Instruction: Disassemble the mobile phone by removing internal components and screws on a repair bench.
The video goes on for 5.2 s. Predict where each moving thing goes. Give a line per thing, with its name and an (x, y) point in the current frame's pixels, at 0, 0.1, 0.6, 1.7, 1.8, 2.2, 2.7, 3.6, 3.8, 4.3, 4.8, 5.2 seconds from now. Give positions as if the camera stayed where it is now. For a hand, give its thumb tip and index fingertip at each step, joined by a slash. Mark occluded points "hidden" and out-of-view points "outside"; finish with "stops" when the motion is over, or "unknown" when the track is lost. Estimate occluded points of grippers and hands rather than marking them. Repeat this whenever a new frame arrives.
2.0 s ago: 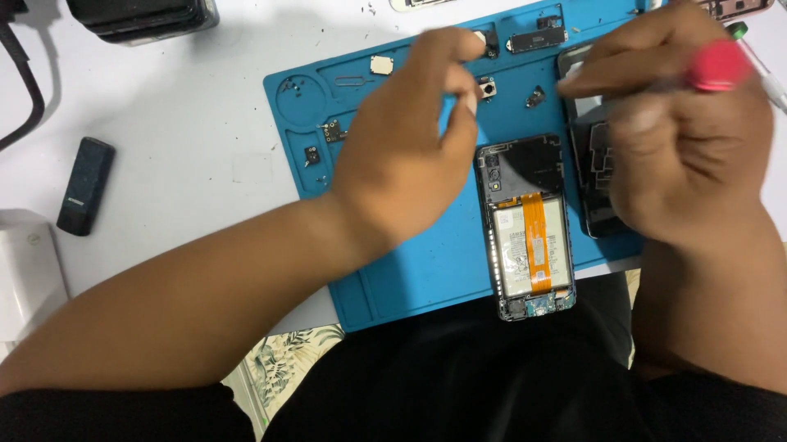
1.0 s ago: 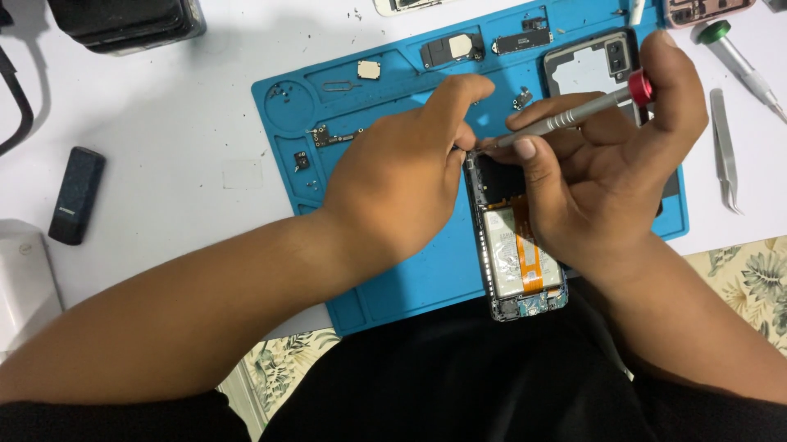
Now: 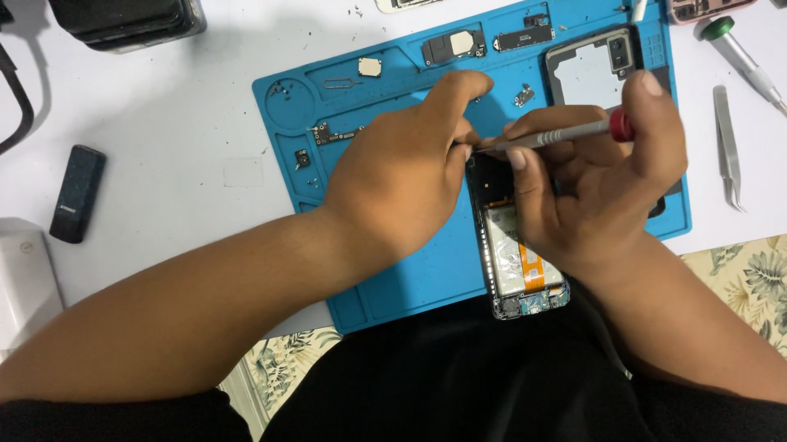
red-capped precision screwdriver: (559, 136) (557, 138) (526, 147) (529, 143) (526, 142) (508, 152) (558, 114) (524, 147) (520, 147) (520, 148) (496, 155) (495, 153)
right hand: (522, 153)/(632, 94) (519, 153)/(627, 103) (511, 156)/(555, 115) (492, 163)/(547, 108) (500, 161)/(543, 111) (520, 155)/(530, 132) (530, 131)/(613, 51) (493, 170)/(533, 119) (510, 163)/(538, 118) (508, 164)/(542, 118) (486, 166)/(504, 138) (485, 165)/(501, 136)

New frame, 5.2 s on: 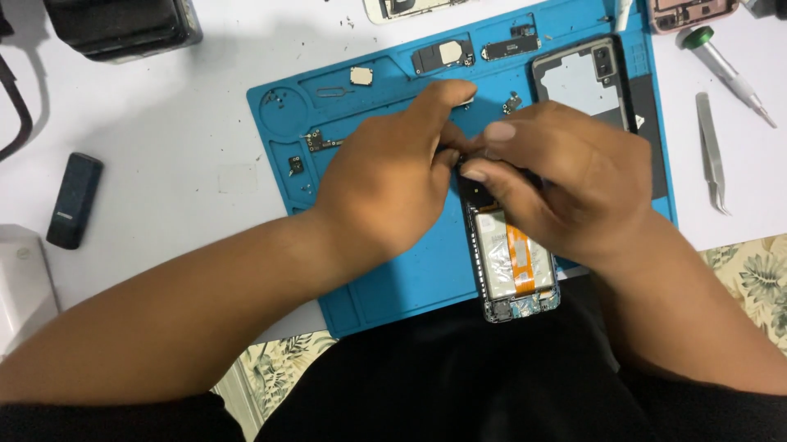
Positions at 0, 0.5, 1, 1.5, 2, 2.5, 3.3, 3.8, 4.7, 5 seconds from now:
red-capped precision screwdriver: (486, 153) (489, 153) (492, 152) (496, 152) (608, 159) (705, 165) (650, 247) (736, 135) (631, 143) (635, 136)
left hand: (449, 157)/(469, 90) (442, 155)/(466, 87) (446, 157)/(469, 89) (448, 153)/(470, 87) (451, 155)/(470, 85) (462, 159)/(475, 99) (493, 197)/(498, 124) stops
right hand: (477, 165)/(491, 137) (482, 168)/(495, 131) (473, 169)/(489, 143) (488, 159)/(501, 129) (475, 164)/(498, 131) (669, 190)/(653, 191) (627, 261)/(631, 256) (689, 136)/(701, 125) (625, 147)/(608, 127) (606, 142)/(629, 153)

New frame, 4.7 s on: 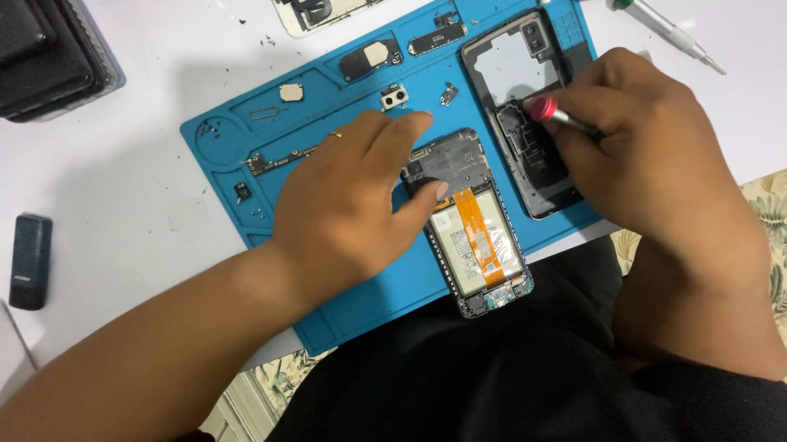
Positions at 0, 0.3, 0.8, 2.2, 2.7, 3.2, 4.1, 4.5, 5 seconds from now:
red-capped precision screwdriver: (571, 120) (574, 112) (538, 102) (539, 124) (557, 90) (594, 89) (510, 122) (524, 104) (572, 64)
left hand: (437, 191)/(428, 124) (437, 192)/(427, 123) (417, 167)/(416, 117) (409, 157)/(404, 102) stops
right hand: (566, 125)/(546, 108) (548, 122)/(572, 130) (549, 117)/(564, 103) (555, 128)/(553, 110) (572, 107)/(592, 89) (580, 95)/(599, 90) (540, 120)/(554, 119) (546, 114)/(565, 99) (560, 72)/(569, 63)

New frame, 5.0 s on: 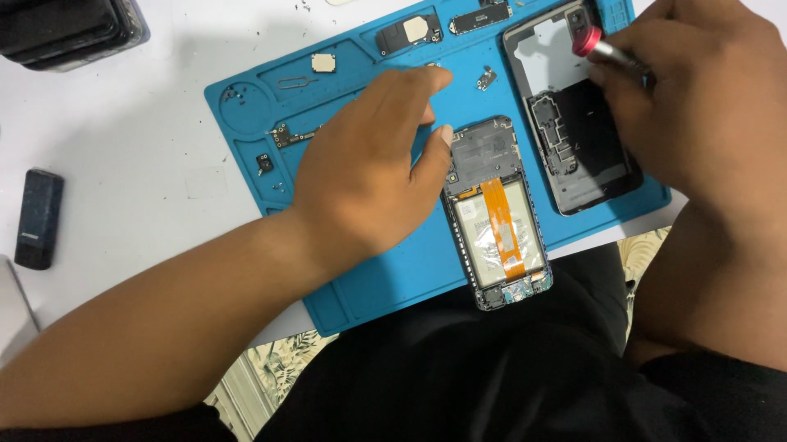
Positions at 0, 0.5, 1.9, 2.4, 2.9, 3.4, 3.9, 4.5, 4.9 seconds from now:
red-capped precision screwdriver: (615, 56) (621, 94) (537, 113) (527, 142) (524, 150) (536, 122) (516, 146) (512, 123) (530, 104)
right hand: (600, 64)/(612, 56) (598, 114)/(620, 108) (544, 127)/(551, 87) (527, 128)/(550, 106) (556, 119)/(535, 119) (519, 128)/(525, 115) (524, 146)/(509, 122) (510, 128)/(517, 111) (509, 118)/(525, 110)

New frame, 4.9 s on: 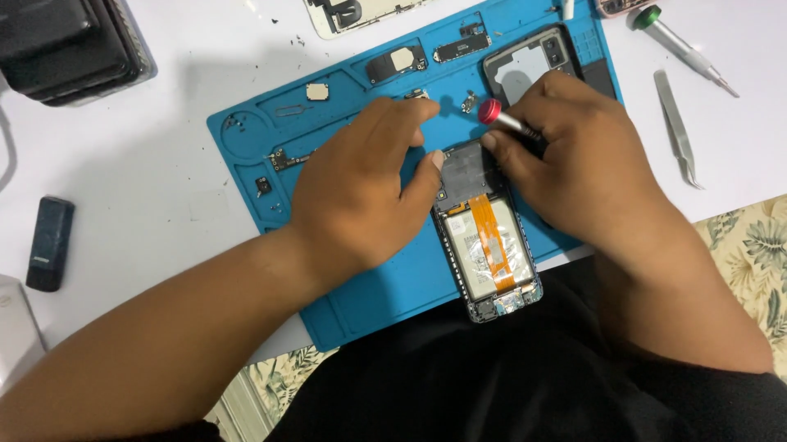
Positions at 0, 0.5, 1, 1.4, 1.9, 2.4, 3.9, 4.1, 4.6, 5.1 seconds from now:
red-capped precision screwdriver: (512, 122) (525, 115) (489, 117) (476, 116) (487, 146) (488, 142) (593, 115) (580, 117) (572, 121) (569, 128)
left hand: (435, 158)/(434, 111) (445, 167)/(445, 136) (458, 209)/(428, 174) (458, 214)/(427, 181) (458, 214)/(433, 174) (458, 212)/(432, 174) (457, 213)/(471, 150) stops
right hand: (492, 135)/(508, 128) (506, 129)/(505, 109) (488, 135)/(517, 136) (503, 126)/(511, 116) (498, 160)/(495, 150) (498, 156)/(497, 150) (551, 128)/(677, 55) (538, 127)/(663, 49) (531, 133)/(652, 47) (537, 142)/(651, 63)

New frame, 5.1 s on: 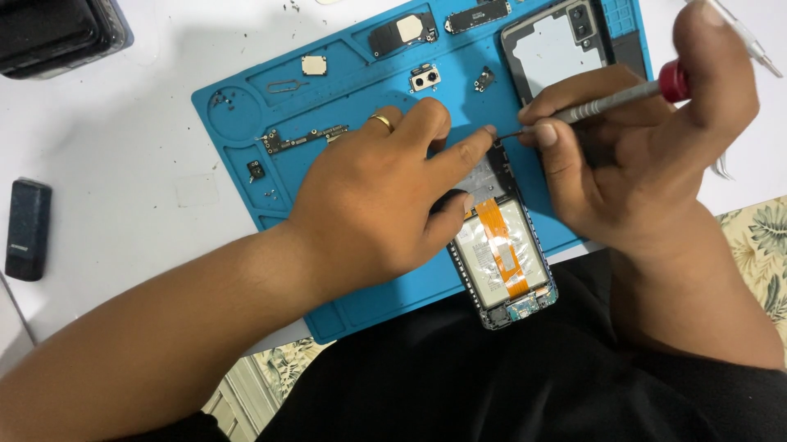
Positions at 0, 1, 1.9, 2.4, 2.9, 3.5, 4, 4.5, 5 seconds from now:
red-capped precision screwdriver: (593, 108) (543, 137) (535, 137) (544, 128) (550, 128) (523, 136) (523, 135) (541, 121) (751, 200)
left hand: (464, 198)/(483, 132) (463, 201)/(479, 130) (462, 201)/(477, 131) (459, 201)/(475, 131) (457, 201)/(473, 133) (458, 197)/(474, 129) (460, 194)/(471, 132) (424, 152)/(454, 112) (467, 278)/(500, 161)
right hand: (553, 123)/(700, 31) (518, 147)/(552, 112) (517, 156)/(553, 124) (527, 140)/(553, 103) (505, 149)/(557, 101) (494, 144)/(528, 121) (521, 135)/(535, 113) (500, 132)/(549, 84) (685, 217)/(643, 234)

